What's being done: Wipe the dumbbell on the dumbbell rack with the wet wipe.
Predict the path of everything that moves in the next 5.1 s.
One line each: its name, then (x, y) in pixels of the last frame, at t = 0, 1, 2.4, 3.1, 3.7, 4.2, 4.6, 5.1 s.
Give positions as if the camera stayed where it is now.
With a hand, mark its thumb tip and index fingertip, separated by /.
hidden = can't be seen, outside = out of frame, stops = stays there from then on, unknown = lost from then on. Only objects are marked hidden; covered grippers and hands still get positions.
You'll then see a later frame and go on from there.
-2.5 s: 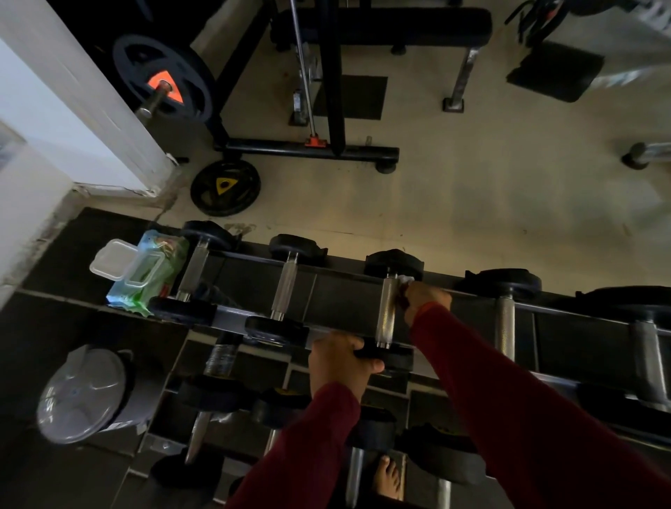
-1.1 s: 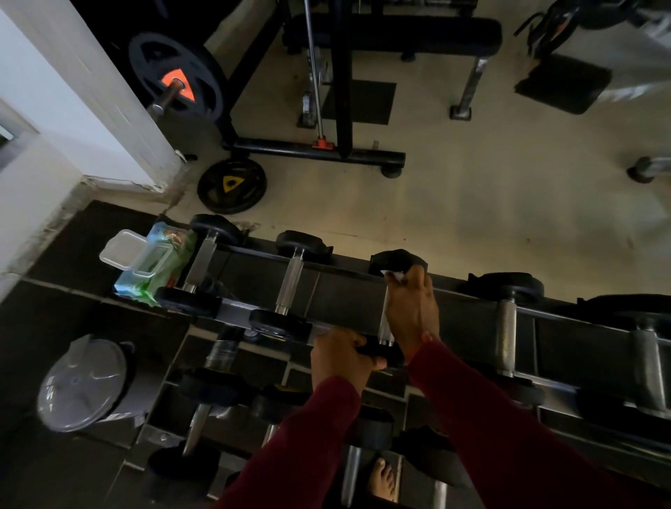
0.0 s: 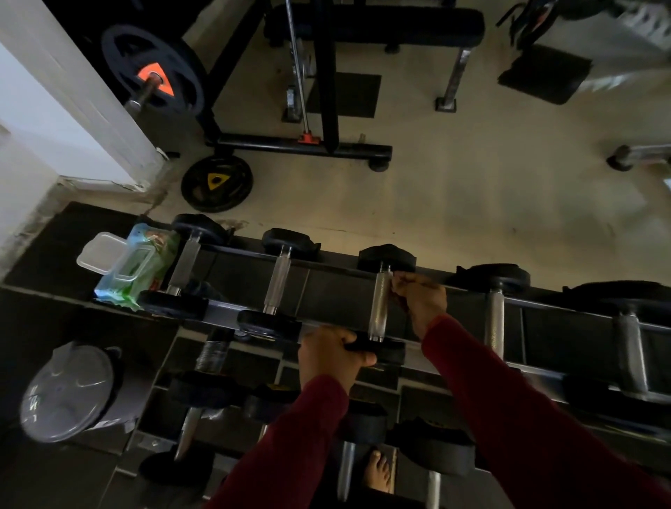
white wet wipe: (394, 279) (377, 321) (391, 284) (381, 283) (368, 312) (371, 327) (468, 318) (484, 356)
left hand: (377, 359)/(360, 338) (377, 359)/(358, 336) (380, 373)/(383, 339) (378, 369)/(355, 334) (371, 369)/(351, 336) (356, 361)/(351, 337) (395, 349)/(401, 334) (503, 388)/(480, 371)
right hand: (392, 283)/(394, 277) (382, 317)/(375, 314) (393, 283)/(394, 276) (386, 284)/(386, 282) (371, 299)/(370, 296) (376, 317)/(374, 314) (470, 315)/(463, 306) (489, 353)/(489, 350)

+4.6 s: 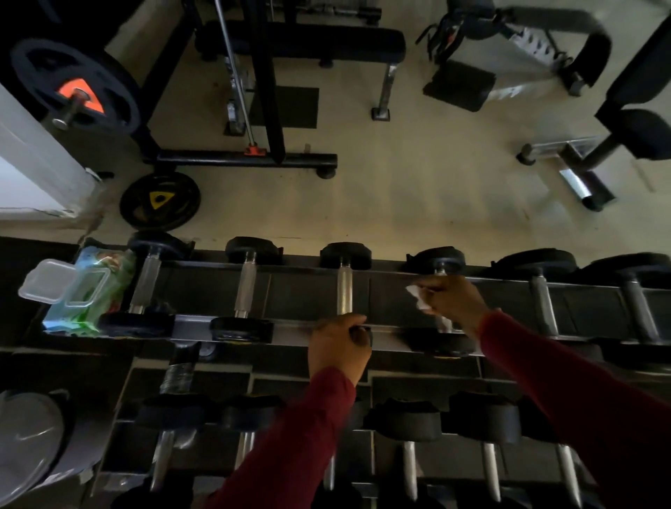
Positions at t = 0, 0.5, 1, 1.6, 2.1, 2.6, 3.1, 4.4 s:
white wet wipe: (418, 296) (435, 326) (436, 326) (445, 323) (453, 322) (450, 320) (448, 284) (444, 272)
left hand: (361, 330)/(365, 316) (452, 349)/(433, 339) (448, 349)/(426, 340) (449, 349)/(428, 339) (450, 347)/(434, 340) (448, 348)/(441, 336) (458, 346)/(447, 338) (460, 346)/(450, 339)
right hand: (420, 292)/(413, 287) (439, 323)/(438, 320) (440, 322)/(439, 320) (451, 323)/(445, 321) (451, 319)/(456, 323) (453, 316)/(453, 316) (453, 286)/(450, 289) (451, 270)/(448, 281)

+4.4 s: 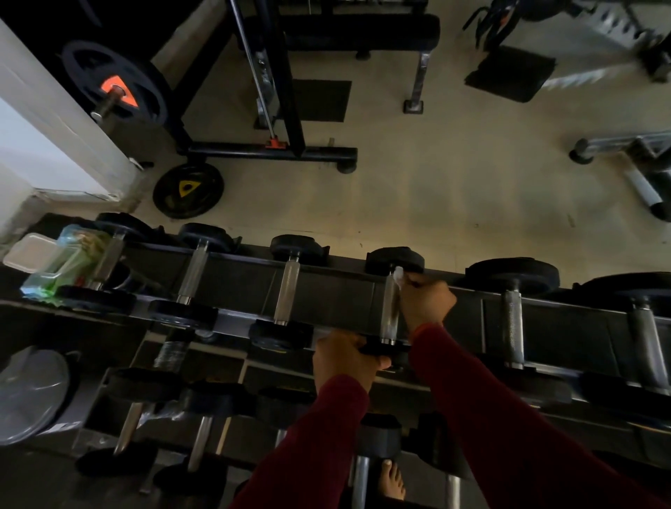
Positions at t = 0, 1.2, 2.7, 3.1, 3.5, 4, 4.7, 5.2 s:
white wet wipe: (398, 275) (379, 282) (380, 322) (378, 321) (397, 290) (410, 289) (397, 284) (378, 293)
left hand: (390, 359)/(379, 350) (390, 356)/(375, 353) (389, 363)/(371, 347) (390, 365)/(370, 341) (409, 384)/(408, 344) (407, 376)/(406, 348) (398, 374)/(374, 337) (397, 373)/(376, 344)
right hand: (406, 273)/(402, 286) (387, 290)/(383, 275) (388, 320)/(386, 319) (381, 304)/(379, 308) (408, 289)/(401, 286) (409, 292)/(406, 287) (403, 288)/(400, 285) (386, 291)/(380, 289)

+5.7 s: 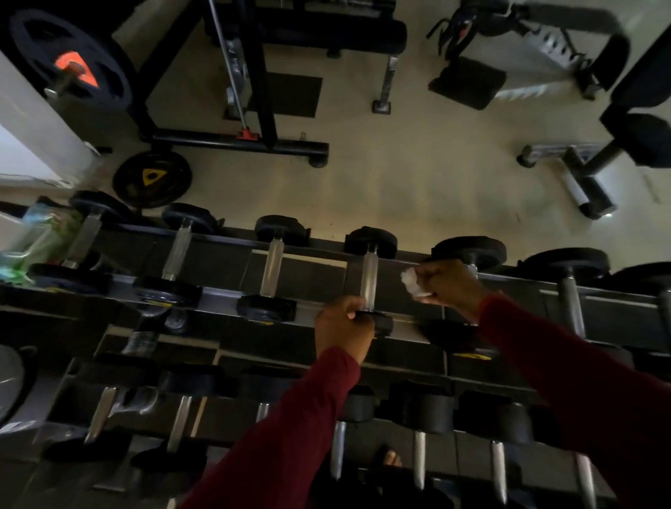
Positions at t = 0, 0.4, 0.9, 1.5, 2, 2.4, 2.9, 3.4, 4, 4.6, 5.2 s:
white wet wipe: (413, 282) (473, 314) (457, 316) (468, 316) (476, 316) (476, 319) (474, 315) (487, 271) (482, 273) (477, 266) (476, 266)
left hand: (365, 318)/(365, 301) (456, 338)/(442, 317) (467, 343)/(444, 324) (463, 343)/(441, 326) (465, 342)/(448, 326) stops
right hand: (415, 277)/(405, 272) (475, 304)/(472, 302) (461, 304)/(461, 307) (459, 303)/(454, 302) (479, 314)/(481, 312) (482, 312)/(479, 312) (475, 316)/(482, 314) (489, 273)/(497, 272) (484, 274)/(491, 270) (479, 264)/(488, 268) (474, 262)/(486, 263)

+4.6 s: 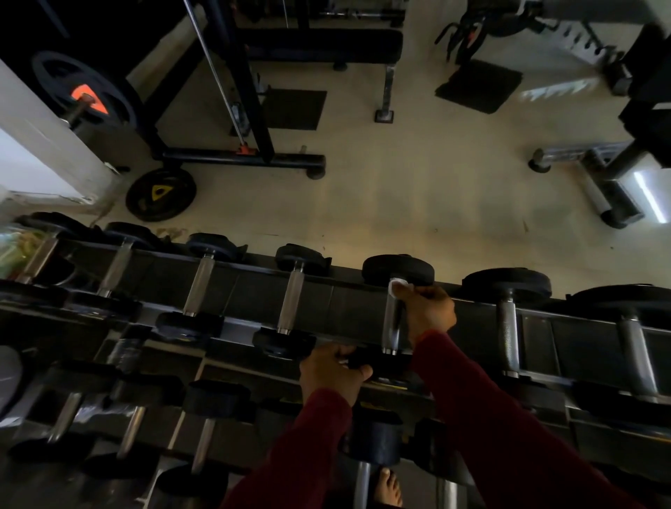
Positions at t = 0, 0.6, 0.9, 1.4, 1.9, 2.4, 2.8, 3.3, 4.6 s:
white wet wipe: (396, 287) (394, 287) (391, 287) (405, 300) (403, 307) (403, 301) (390, 322) (380, 331) (405, 301)
left hand: (372, 370)/(358, 351) (371, 369)/(358, 352) (372, 369)/(358, 352) (371, 368)/(374, 342) (386, 375)/(387, 352) (385, 376)/(384, 348) (393, 384)/(378, 344) (393, 386)/(373, 345) (408, 396)/(407, 358)
right hand: (397, 284)/(409, 289) (391, 282)/(406, 284) (384, 282)/(401, 281) (414, 292)/(414, 302) (400, 300)/(404, 307) (403, 296)/(407, 304) (393, 324)/(390, 318) (385, 326)/(383, 325) (402, 298)/(407, 302)

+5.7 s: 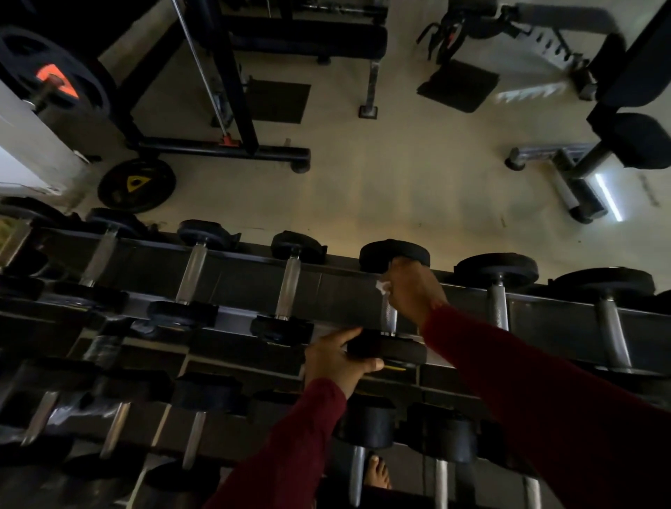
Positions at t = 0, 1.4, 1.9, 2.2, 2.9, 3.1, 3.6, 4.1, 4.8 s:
white wet wipe: (384, 285) hidden (484, 341) (497, 344) (508, 346) (506, 346) (506, 336) (501, 291) (504, 292)
left hand: (385, 366)/(360, 327) (521, 379)/(484, 351) (517, 379)/(483, 354) stops
right hand: (392, 277)/(391, 282) (482, 329)/(485, 329) (483, 334)/(487, 335) (513, 340)/(508, 338) (517, 340)/(514, 340) (517, 339)/(518, 338) (505, 330)/(514, 327) (514, 286)/(514, 293) (508, 292)/(507, 297)

